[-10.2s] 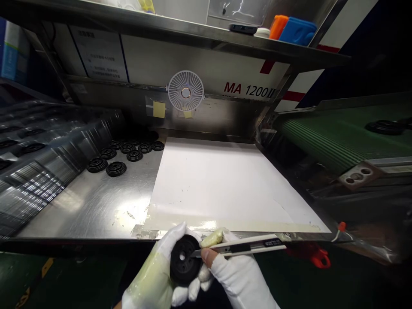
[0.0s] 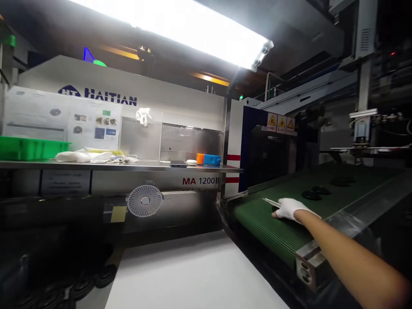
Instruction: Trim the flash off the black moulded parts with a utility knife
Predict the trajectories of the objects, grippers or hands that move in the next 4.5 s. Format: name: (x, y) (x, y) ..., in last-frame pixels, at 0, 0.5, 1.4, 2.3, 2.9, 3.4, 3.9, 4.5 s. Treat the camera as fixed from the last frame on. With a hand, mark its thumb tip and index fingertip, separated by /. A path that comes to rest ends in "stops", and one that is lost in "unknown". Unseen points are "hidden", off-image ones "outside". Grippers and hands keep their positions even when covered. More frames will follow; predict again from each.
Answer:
utility knife: (273, 203) outside outside outside outside outside outside outside
black round moulded part: (287, 211) outside outside outside outside outside outside outside
right hand: (274, 210)/(275, 206) outside outside outside outside outside outside outside

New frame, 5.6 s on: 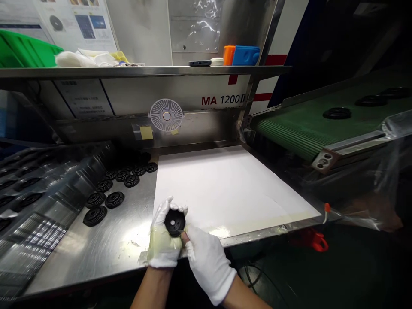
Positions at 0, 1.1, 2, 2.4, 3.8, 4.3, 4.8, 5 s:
utility knife: (184, 233) (186, 233) (214, 222) (246, 228) (370, 169) (332, 103) (225, 190) (206, 199)
black round moulded part: (174, 221) (174, 225) (191, 218) (203, 213) hidden hidden (116, 208) (116, 208)
black round moulded part: (337, 113) (337, 113) (337, 113) (337, 113) (337, 113) (336, 108) (221, 207) (199, 221)
left hand: (174, 207)/(171, 199) (173, 206)/(172, 200) (194, 194)/(197, 188) (215, 194)/(211, 186) unknown
right hand: (188, 233)/(186, 241) (188, 235)/(188, 244) (216, 223)/(220, 238) (247, 226)/(251, 244) (371, 171)/(360, 180) (323, 112)/(332, 109) (228, 195)/(226, 202) (208, 205)/(209, 207)

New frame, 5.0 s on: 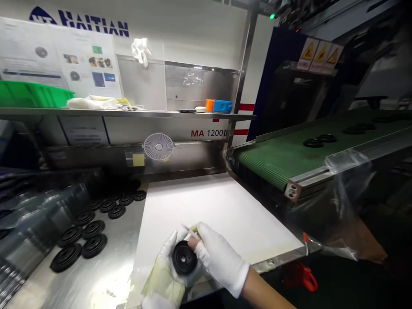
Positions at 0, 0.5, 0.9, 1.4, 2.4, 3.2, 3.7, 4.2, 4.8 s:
utility knife: (192, 232) (183, 258) (181, 270) (184, 257) (180, 269) (178, 269) (181, 264) (181, 268) (182, 270)
black round moulded part: (184, 257) (167, 267) (167, 265) (167, 265) (167, 264) (166, 262) (167, 261) (168, 264) (168, 265)
left hand: (183, 231)/(189, 230) (169, 244)/(169, 235) (166, 241)/(167, 236) (167, 242)/(171, 231) (167, 239)/(166, 234) (163, 240)/(166, 233) (171, 249)/(165, 233) (165, 245)/(170, 231) (166, 245)/(171, 233)
right hand: (193, 239)/(194, 241) (185, 257)/(189, 271) (183, 270)/(186, 283) (187, 262)/(188, 273) (183, 273)/(182, 283) (184, 270)/(181, 279) (184, 270)/(183, 281) (183, 271)/(182, 282) (184, 274)/(182, 285)

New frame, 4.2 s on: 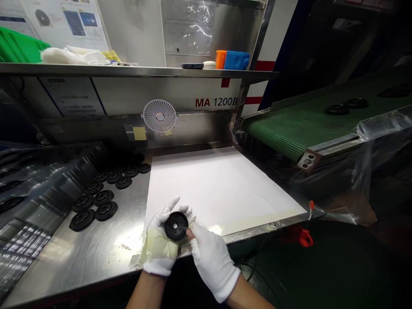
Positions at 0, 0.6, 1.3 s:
utility knife: (188, 229) (190, 230) (185, 237)
right hand: (191, 231)/(190, 239) (192, 234)/(190, 241) (189, 238)/(188, 248)

